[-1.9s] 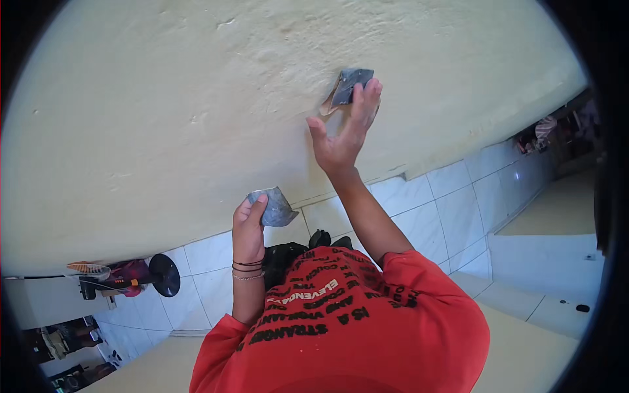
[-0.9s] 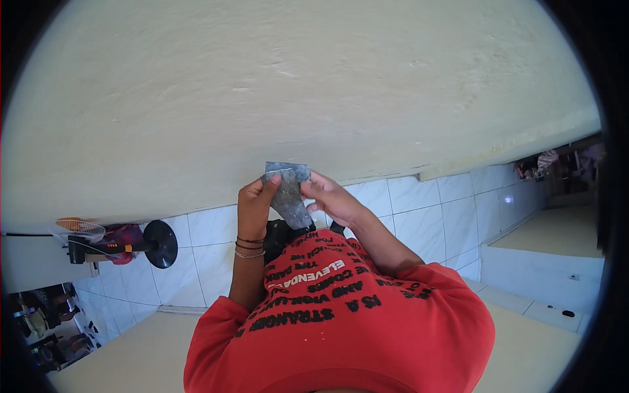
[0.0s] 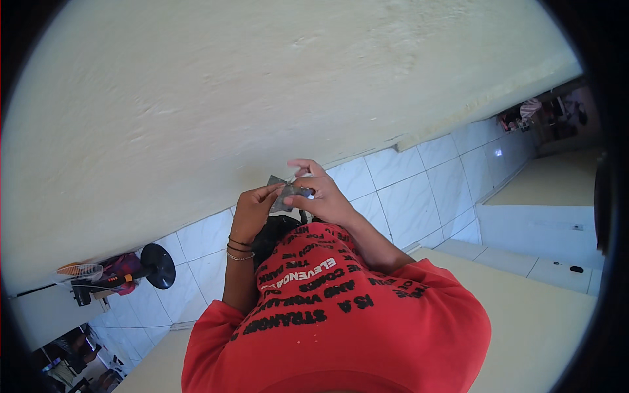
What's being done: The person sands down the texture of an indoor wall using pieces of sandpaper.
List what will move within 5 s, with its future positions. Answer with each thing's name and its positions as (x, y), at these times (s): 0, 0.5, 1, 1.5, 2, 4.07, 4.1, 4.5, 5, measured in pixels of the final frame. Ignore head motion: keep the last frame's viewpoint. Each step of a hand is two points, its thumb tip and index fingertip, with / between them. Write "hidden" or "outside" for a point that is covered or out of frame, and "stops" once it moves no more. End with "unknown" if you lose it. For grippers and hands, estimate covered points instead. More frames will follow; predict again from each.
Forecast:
folded gray sandpaper piece: (275, 184) (285, 177) (263, 191) (226, 209) (199, 226) (227, 215) (228, 215) (257, 202) (278, 186)
torn gray sandpaper piece: (293, 196) (397, 131) (361, 120) (339, 122) (345, 113) (351, 92) (362, 88) (351, 134) (406, 96)
left hand: (277, 190)/(281, 187) (274, 172)/(280, 172) (249, 188)/(258, 186) (211, 206)/(224, 203) (184, 223)/(197, 218) (212, 210)/(224, 208) (213, 210)/(225, 208) (244, 197)/(254, 195) (267, 181)/(275, 181)
right hand: (287, 198)/(289, 188) (397, 129)/(394, 130) (371, 118)/(367, 118) (352, 114)/(343, 113) (345, 107)/(337, 110) (354, 95)/(354, 93) (372, 88)/(370, 87) (364, 127)/(355, 129) (417, 96)/(407, 97)

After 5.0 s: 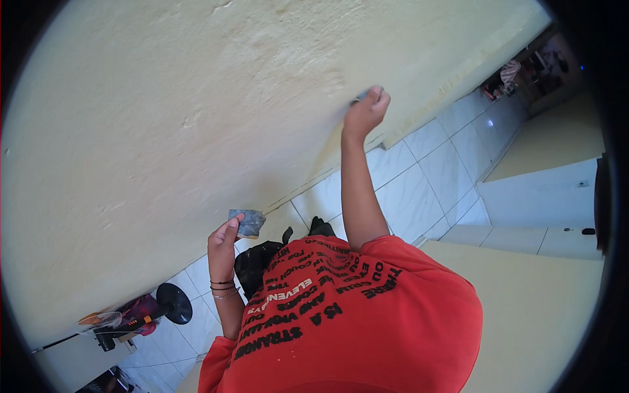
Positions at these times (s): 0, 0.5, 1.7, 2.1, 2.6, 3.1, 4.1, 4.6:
folded gray sandpaper piece: (247, 222) (252, 214) (207, 272) (199, 290) (195, 258) (244, 189) (301, 162) (264, 184)
torn gray sandpaper piece: (362, 96) hidden (205, 253) (193, 268) (174, 259) (195, 244) (203, 238) (177, 263)
left hand: (234, 221)/(244, 217) (240, 210)/(249, 208) (186, 266)/(201, 260) (186, 276)/(193, 274) (167, 265)/(175, 261) (184, 249)/(191, 248) (192, 242)/(200, 242) (170, 267)/(177, 265)
right hand: (373, 95)/(364, 97) (390, 70)/(383, 72) (211, 242)/(213, 249) (195, 254)/(196, 251) (195, 269)/(197, 274) (246, 191)/(254, 193) (291, 171)/(312, 157) (257, 193)/(278, 178)

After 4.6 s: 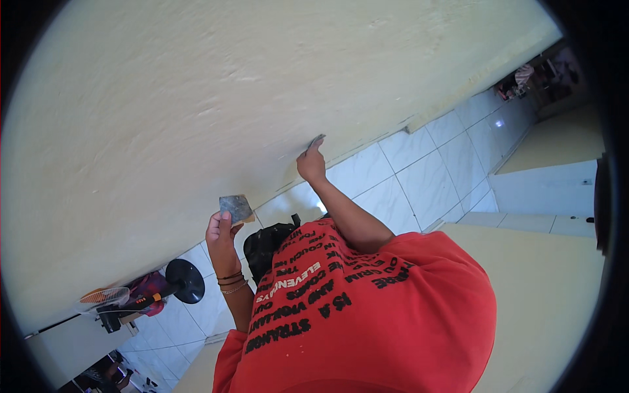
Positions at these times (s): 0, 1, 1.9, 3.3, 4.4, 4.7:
folded gray sandpaper piece: (316, 142) (280, 157) (358, 134) (354, 127) (261, 177) (287, 177)
torn gray sandpaper piece: (235, 208) (233, 221) (292, 183) (240, 206) (248, 222) (267, 204)
left hand: (226, 213)/(233, 212) (222, 225)/(230, 225) (282, 185)/(288, 186) (229, 211)/(234, 211) (236, 226)/(243, 220) (252, 203)/(260, 195)
right hand: (308, 150)/(329, 137) (281, 165)/(285, 167) (358, 147)/(358, 146) (345, 128)/(364, 115) (268, 195)/(261, 189) (288, 192)/(287, 202)

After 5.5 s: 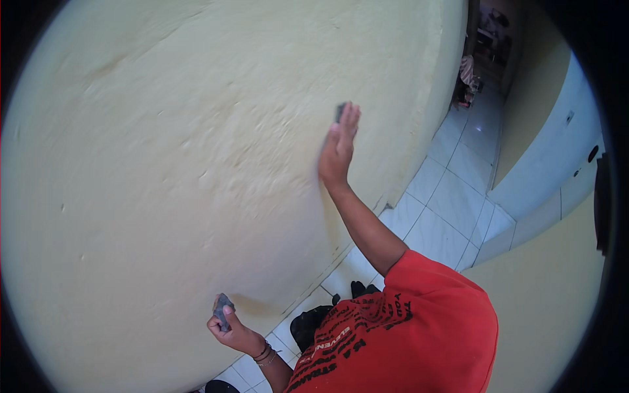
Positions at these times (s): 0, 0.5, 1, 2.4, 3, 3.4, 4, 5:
folded gray sandpaper piece: (340, 113) (245, 99) (241, 62) hidden hidden hidden (396, 128) hidden
torn gray sandpaper piece: (224, 310) (257, 281) (277, 261) (234, 335) (263, 332) (273, 325) (294, 309) (285, 309)
left hand: (226, 307)/(224, 308) (249, 283)/(244, 288) (271, 262)/(267, 262) (223, 338)/(229, 333) (264, 334)/(261, 335) (278, 360)/(274, 364) (291, 311)/(289, 314) (273, 310)/(278, 308)
right hand: (345, 123)/(360, 107) (277, 98)/(262, 68) (286, 72)/(268, 45) unknown

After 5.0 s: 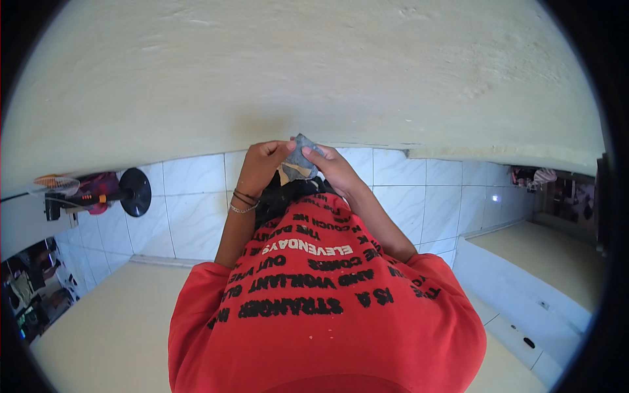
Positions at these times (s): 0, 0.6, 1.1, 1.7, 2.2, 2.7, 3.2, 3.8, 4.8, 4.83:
folded gray sandpaper piece: hidden (265, 139) (276, 133) (339, 133) (348, 128) (356, 129) (354, 125) (360, 124) (348, 116) (346, 116)
torn gray sandpaper piece: (301, 153) hidden hidden hidden (577, 128) hidden hidden hidden hidden hidden
left hand: (290, 145)/(293, 147) (261, 133)/(259, 124) (273, 127)/(271, 119) (338, 121)/(334, 113) (350, 118)/(346, 111) (355, 117)/(352, 112) (355, 114)/(351, 110) (360, 115)/(355, 110) (341, 104)/(337, 101) (339, 103)/(336, 101)

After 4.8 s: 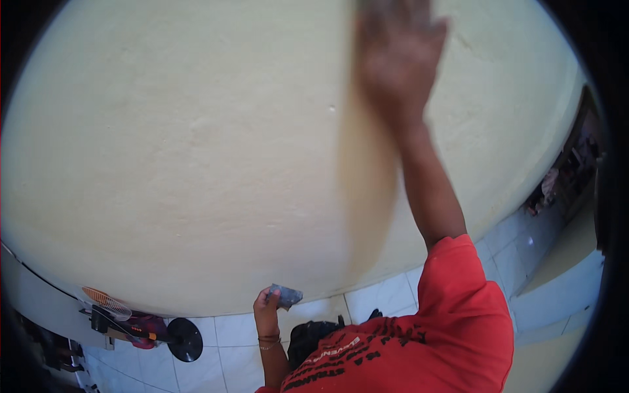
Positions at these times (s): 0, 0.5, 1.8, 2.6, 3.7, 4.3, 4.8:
folded gray sandpaper piece: (286, 297) (280, 297) (291, 295) (300, 303) (234, 315) (302, 275) (340, 175)
torn gray sandpaper piece: hidden hidden hidden (329, 285) (229, 300) (236, 305) (248, 300)
left hand: (276, 290)/(278, 287) (273, 291)/(276, 289) (283, 286)/(286, 284) (293, 293)/(296, 297) (234, 300)/(237, 295) (236, 301)/(240, 291) (248, 297)/(255, 293)
right hand: (375, 45)/(366, 10) (438, 77)/(452, 54) (419, 208)/(433, 203) (337, 273)/(326, 282) (238, 312)/(243, 311) (309, 265)/(305, 265) (314, 190)/(331, 185)

